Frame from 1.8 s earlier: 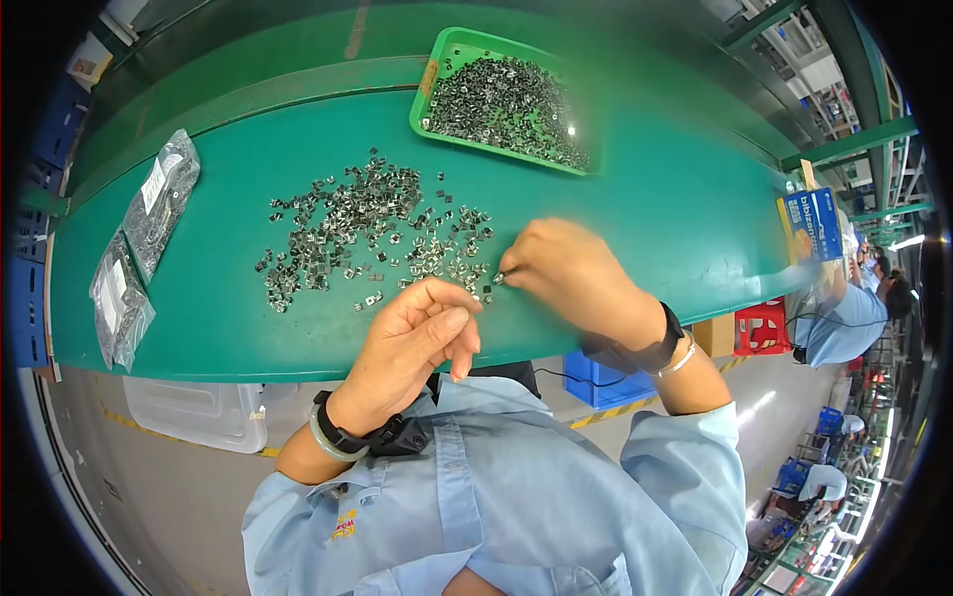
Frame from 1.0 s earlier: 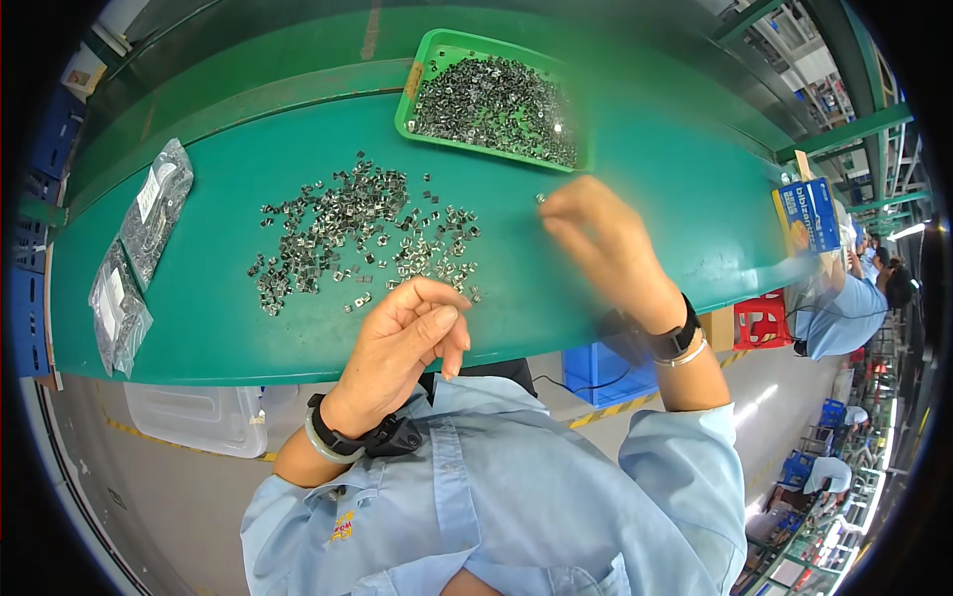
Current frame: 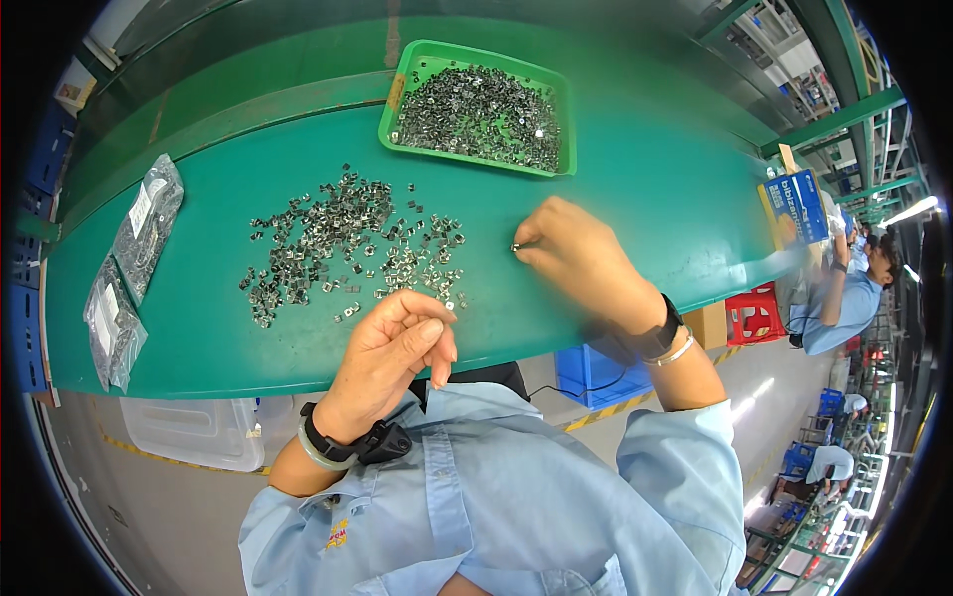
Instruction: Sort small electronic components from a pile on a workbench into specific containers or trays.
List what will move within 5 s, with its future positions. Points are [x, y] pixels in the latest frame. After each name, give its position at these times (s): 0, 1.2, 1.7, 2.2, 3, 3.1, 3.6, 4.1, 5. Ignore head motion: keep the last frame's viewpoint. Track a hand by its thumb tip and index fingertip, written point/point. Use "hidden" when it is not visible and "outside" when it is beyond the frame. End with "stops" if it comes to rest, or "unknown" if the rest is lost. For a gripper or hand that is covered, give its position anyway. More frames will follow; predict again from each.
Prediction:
small metal component: [515, 247] [481, 312] [474, 316] [471, 320] [477, 322] [478, 322] [484, 324] [484, 323] [480, 330]
left hand: [431, 321]/[448, 320] [462, 312]/[477, 315] [455, 314]/[471, 323] [453, 315]/[467, 322] [459, 317]/[471, 327] stops
right hand: [535, 251]/[531, 233] [490, 319]/[484, 303] [482, 327]/[479, 308] [483, 327]/[483, 313] [483, 329]/[487, 316] [485, 329]/[487, 317] [485, 335]/[492, 321] [489, 332]/[496, 321] [483, 336]/[490, 328]

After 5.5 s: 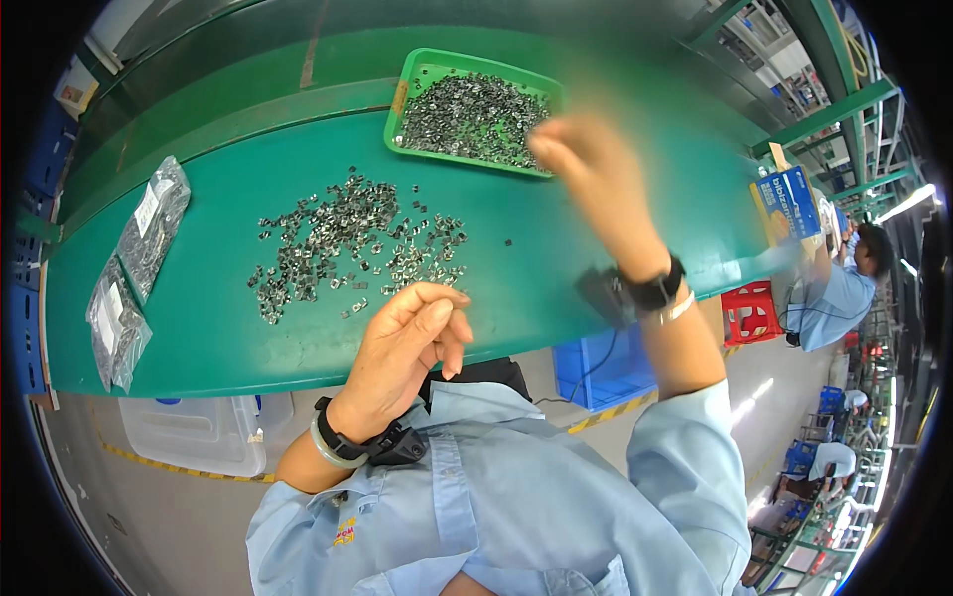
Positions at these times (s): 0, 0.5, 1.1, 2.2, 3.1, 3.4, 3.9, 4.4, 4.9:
small metal component: [569, 204] [569, 203] [498, 288] [476, 320] [478, 326] [480, 326] [483, 329] [486, 327] hidden
left hand: [438, 302]/[460, 302] [441, 315]/[460, 315] [465, 303]/[479, 302] [457, 313]/[476, 318] [462, 320]/[470, 325] [463, 318]/[470, 327] [463, 322]/[473, 329] [470, 321]/[470, 331] [448, 308]/[465, 314]
right hand: [543, 149]/[543, 146] [579, 205]/[580, 196] [503, 298]/[497, 277] [488, 328]/[491, 311] [486, 335]/[487, 320] [489, 331]/[492, 321] [489, 339]/[496, 327] [486, 336]/[492, 330] [532, 190]/[530, 189]

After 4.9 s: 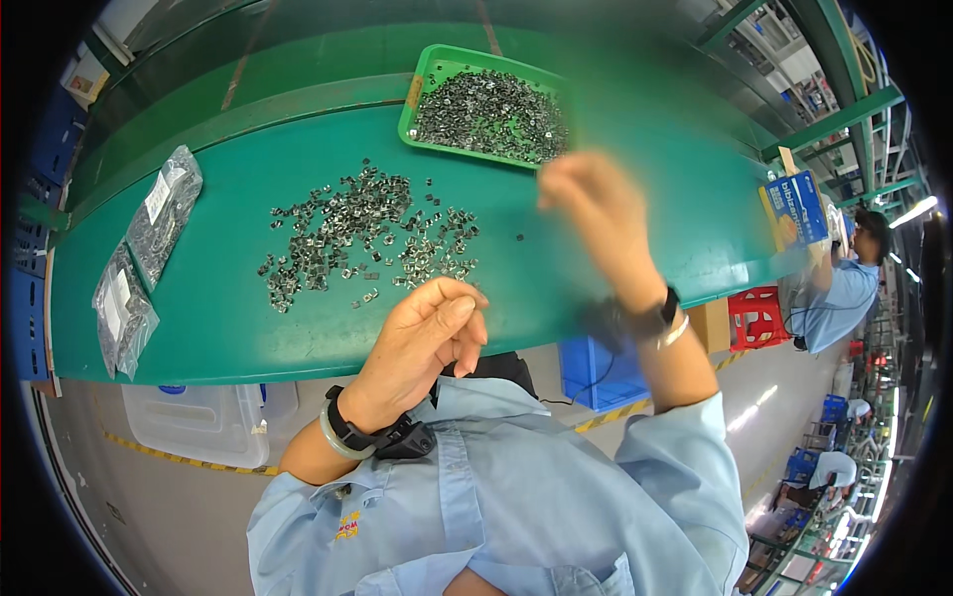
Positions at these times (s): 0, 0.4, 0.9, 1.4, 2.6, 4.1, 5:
small metal component: [520, 237] [520, 237] [495, 283] [488, 310] [495, 314] hidden hidden
right hand: [547, 185]/[545, 183] [539, 225]/[540, 210] [510, 292]/[510, 274] [499, 320]/[502, 304] [502, 317]/[504, 307] [517, 160]/[523, 146] [506, 289]/[507, 273]

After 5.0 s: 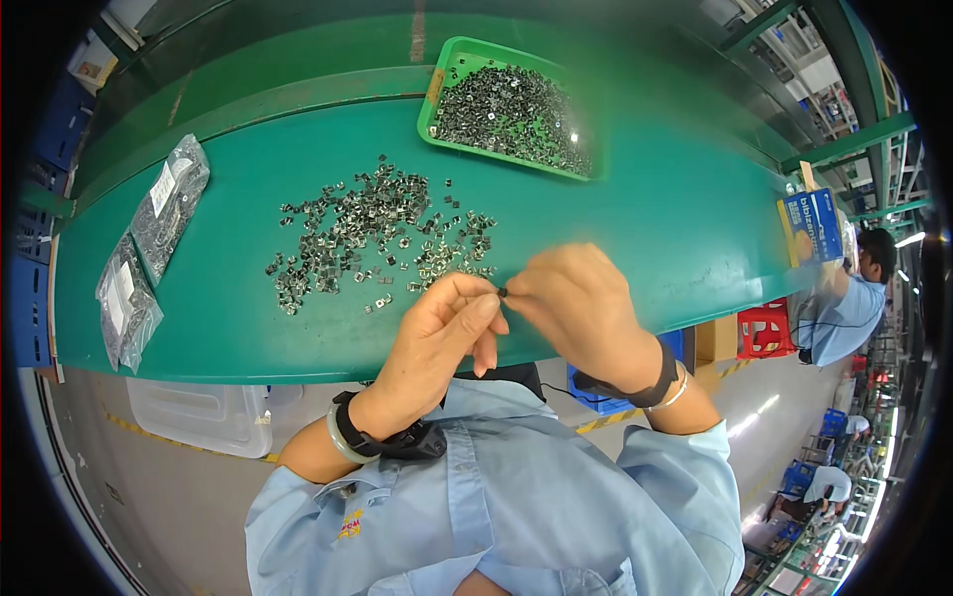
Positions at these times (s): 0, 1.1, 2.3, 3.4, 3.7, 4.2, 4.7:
small metal component: [502, 292] [510, 326] [509, 333] [510, 334] [511, 336] hidden hidden
left hand: [485, 299]/[498, 302] [494, 321]/[503, 322] [493, 322]/[496, 334] [493, 317]/[499, 339] [494, 322]/[501, 336] [462, 293]/[478, 297] [462, 306]/[479, 308]
right hand: [524, 301]/[527, 285] [519, 332]/[523, 319] [515, 340]/[524, 331] [513, 342]/[521, 334] [513, 340]/[521, 332] [562, 199]/[565, 195] [503, 226]/[507, 212]

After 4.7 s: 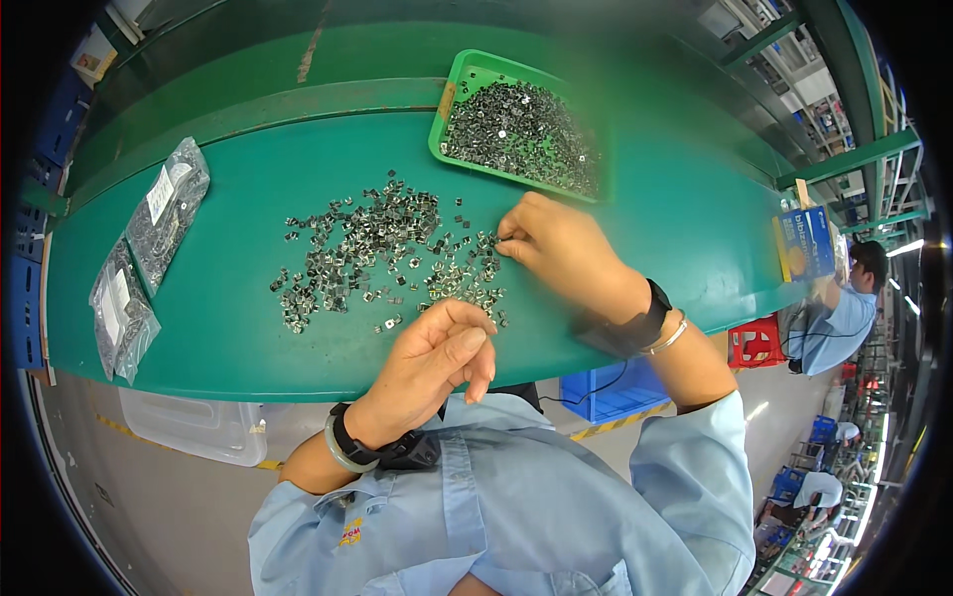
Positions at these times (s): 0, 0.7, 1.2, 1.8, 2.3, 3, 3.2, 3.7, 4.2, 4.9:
small metal component: [496, 240] [504, 292] [511, 340] [512, 344] [511, 356] [518, 348] [515, 355] [518, 358] [516, 348] hidden
left hand: [474, 329]/[489, 331] [501, 332]/[509, 332] [497, 337]/[503, 339] [495, 334]/[504, 339] [497, 348]/[501, 352] [497, 338]/[503, 348] [496, 343]/[504, 356] [506, 350]/[502, 356] [502, 345]/[506, 348] [474, 324]/[490, 319]
right hand: [510, 246]/[514, 232] [536, 346]/[496, 300] [520, 349]/[516, 327] [519, 349]/[526, 337] [514, 363]/[522, 351] [520, 357]/[530, 348] [519, 361]/[529, 352] [517, 363]/[527, 358] [516, 354]/[527, 348] [566, 177]/[567, 164]

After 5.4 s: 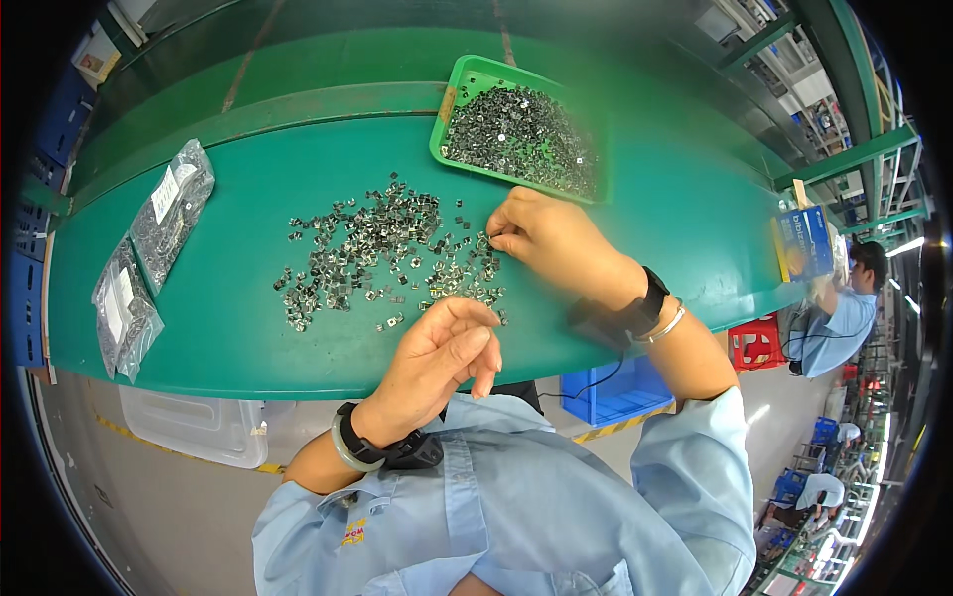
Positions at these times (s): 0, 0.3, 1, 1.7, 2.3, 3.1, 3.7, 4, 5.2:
small metal component: [488, 240] [508, 262] [511, 279] [508, 280] [510, 291] [513, 325] [509, 342] [513, 336] [510, 344]
left hand: [477, 329]/[495, 322] [484, 319]/[495, 314] [497, 293]/[501, 287] [499, 278]/[502, 284] [495, 289]/[499, 290] [497, 321]/[507, 325] [495, 331]/[496, 335] [500, 331]/[499, 339] [492, 334]/[499, 343]
right hand: [503, 243]/[500, 230] [517, 265]/[515, 251] [523, 285]/[494, 238] [515, 290]/[490, 241] [523, 305]/[528, 280] [526, 332]/[532, 320] [515, 347]/[524, 334] [522, 342]/[527, 334] [512, 351]/[521, 345]

